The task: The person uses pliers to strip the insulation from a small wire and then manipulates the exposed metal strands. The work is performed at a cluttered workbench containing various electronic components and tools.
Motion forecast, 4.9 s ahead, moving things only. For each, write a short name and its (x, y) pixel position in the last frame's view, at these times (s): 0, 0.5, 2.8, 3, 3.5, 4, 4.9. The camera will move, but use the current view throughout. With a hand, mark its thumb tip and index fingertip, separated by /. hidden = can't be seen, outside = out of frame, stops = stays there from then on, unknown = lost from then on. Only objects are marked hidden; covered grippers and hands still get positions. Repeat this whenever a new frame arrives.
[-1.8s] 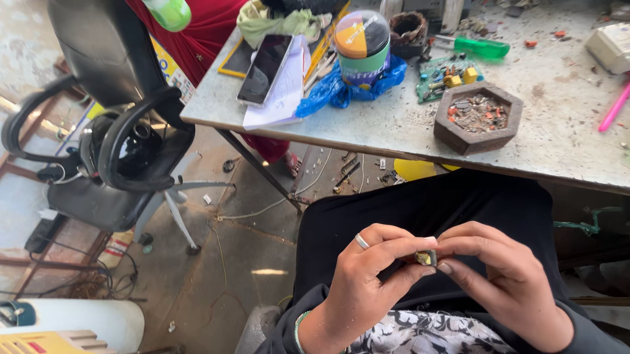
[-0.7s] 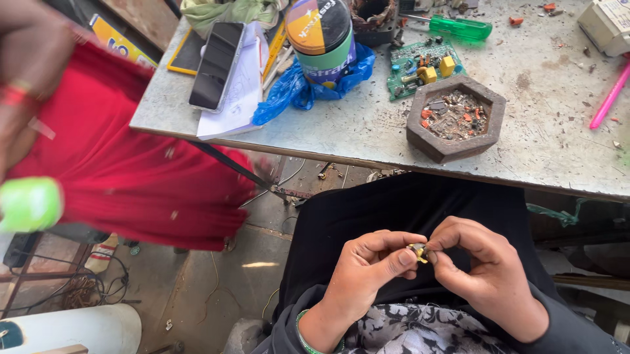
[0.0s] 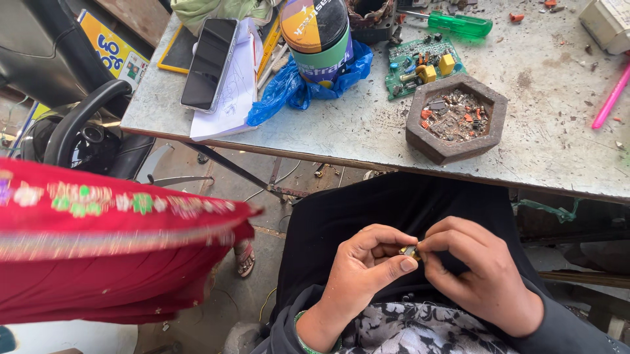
small yellow and gray electronic component: (411, 253) (416, 276) (380, 258) (387, 268) (382, 275) (375, 260) (381, 270)
metal long-nose pliers: hidden hidden hidden (513, 240) (427, 271) (424, 263) (420, 282)
left hand: (411, 262)/(412, 240) (424, 288)/(416, 269) (376, 268)/(374, 245) (384, 280)/(380, 255) (385, 286)/(374, 263) (384, 271)/(370, 250) (380, 275)/(384, 262)
right hand: (425, 258)/(427, 246) (428, 279)/(433, 268) (559, 260)/(556, 246) (512, 297)/(502, 276) (425, 289)/(449, 282) (410, 276)/(440, 242) (427, 312)/(426, 315)

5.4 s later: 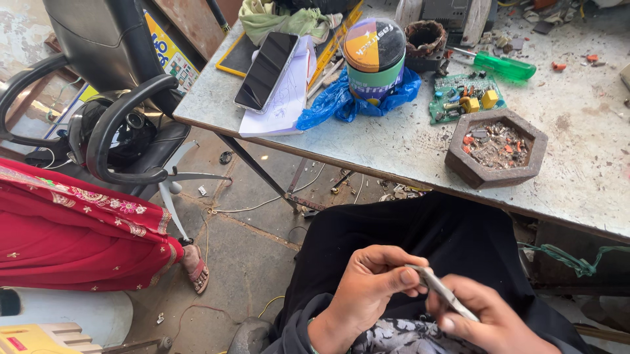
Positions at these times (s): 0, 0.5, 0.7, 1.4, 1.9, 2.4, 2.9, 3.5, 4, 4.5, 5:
small yellow and gray electronic component: (415, 273) (405, 253) (402, 254) (411, 267) (418, 272) (425, 281) (424, 289) (411, 275) (405, 264) (407, 270) (412, 281)
metal long-nose pliers: (445, 294) (445, 275) (439, 286) (443, 300) (451, 297) (457, 294) (460, 316) (456, 309) (446, 297) (447, 313) (442, 313)
left hand: (410, 272)/(419, 261) (394, 251)/(400, 242) (391, 252)/(397, 243) (406, 271)/(407, 260) (417, 279)/(415, 263) (433, 290)/(426, 273) (423, 293)/(426, 277) (406, 277)/(410, 261) (399, 270)/(400, 255) (409, 280)/(405, 260) (417, 288)/(411, 278)
right hand: (448, 321)/(432, 305) (456, 309)/(442, 270) (461, 313)/(432, 281) (457, 326)/(436, 284) (447, 326)/(433, 276) (452, 311)/(446, 272) (468, 338)/outside (478, 326)/(439, 304) (475, 350)/(441, 281) (459, 348)/(428, 304) (465, 353)/(432, 309)

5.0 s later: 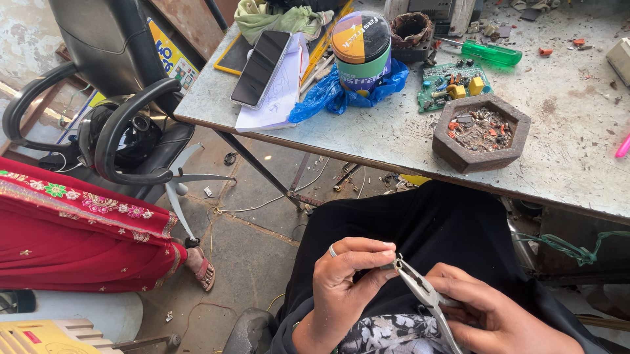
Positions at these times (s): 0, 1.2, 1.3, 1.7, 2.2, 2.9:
small yellow and gray electronic component: (392, 262) (399, 271) (400, 269) (395, 270) (389, 259) (416, 223)
metal long-nose pliers: (428, 295) (436, 273) (436, 273) (432, 290) (423, 273) (440, 260)
left hand: (397, 268)/(390, 258) (397, 277)/(395, 262) (398, 278)/(392, 262) (398, 280)/(393, 263) (388, 261)/(388, 250) (409, 231)/(412, 223)
right hand: (450, 333)/(419, 292) (447, 288)/(438, 245) (445, 289)/(436, 250) (442, 299)/(420, 300) (433, 289)/(417, 268) (457, 278)/(429, 270)

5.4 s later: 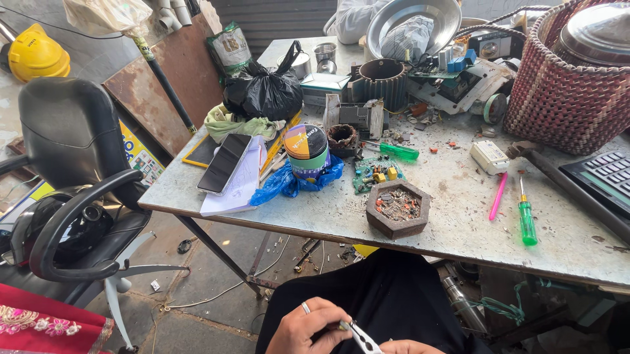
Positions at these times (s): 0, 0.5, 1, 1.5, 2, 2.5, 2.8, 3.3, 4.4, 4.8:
small yellow and gray electronic component: (345, 325) (335, 323) (316, 343) (315, 343) (291, 338) hidden hidden hidden (395, 159) (397, 170)
metal long-nose pliers: hidden (359, 343) (338, 350) outside outside (344, 325) (358, 307) (379, 278) (445, 214) (432, 217)
left hand: (352, 334)/(345, 322) (340, 328)/(337, 320) (323, 340)/(320, 335) (321, 343)/(320, 337) (297, 338)/(295, 333) (300, 309)/(299, 304) (309, 287)/(308, 281) (348, 240)/(349, 233) (392, 165)/(400, 156) (396, 174)/(401, 167)

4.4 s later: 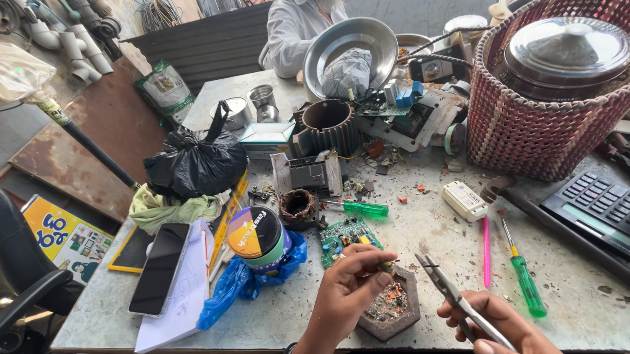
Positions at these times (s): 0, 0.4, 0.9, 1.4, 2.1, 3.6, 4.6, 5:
small yellow and gray electronic component: (388, 266) (394, 280) (384, 264) (367, 260) (364, 255) (366, 257) (383, 265) (376, 270)
metal long-nose pliers: (456, 300) (438, 295) (434, 294) (426, 293) (422, 292) (421, 288) (422, 294) (421, 293)
left hand: (387, 277)/(393, 259) (394, 288)/(399, 276) (383, 277)/(388, 264) (360, 260)/(362, 248) (357, 257)/(356, 247) (360, 259)/(358, 248) (376, 271)/(374, 257) (379, 278)/(373, 260)
right hand: (474, 339)/(456, 310) (441, 324)/(441, 294) (442, 327)/(431, 294) (436, 335)/(433, 300) (434, 320)/(431, 293) (428, 326)/(427, 295) (427, 328)/(429, 300) (424, 318)/(435, 295)

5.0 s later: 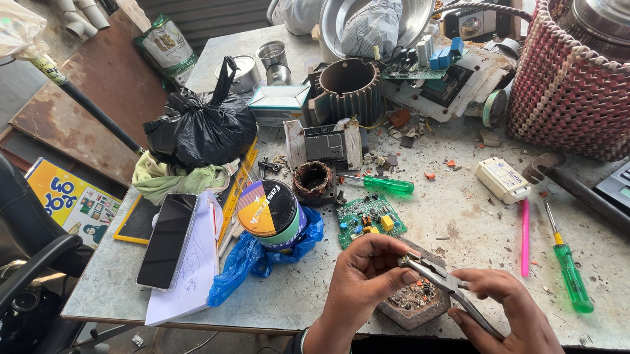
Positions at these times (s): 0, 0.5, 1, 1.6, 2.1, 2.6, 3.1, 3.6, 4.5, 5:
small yellow and gray electronic component: (406, 263) (414, 274) (426, 309) (444, 322) (450, 317) (451, 319) (446, 321) (463, 341) (460, 347) (465, 346)
metal long-nose pliers: (451, 286) (456, 306) (464, 332) (467, 341) (473, 349) (483, 352) (477, 343) outside outside outside
left hand: (409, 272)/(403, 250) (423, 289)/(417, 270) (429, 318)/(429, 331) (467, 345)/(439, 312) (448, 323)/(443, 337) (458, 331)/(438, 350) (468, 334)/(433, 344) outside (446, 323)/outside outside/(456, 344)
right hand: (452, 313)/(468, 289) (462, 337)/(454, 307) (460, 353)/(467, 321) outside outside/(477, 349) outside outside outside outside outside

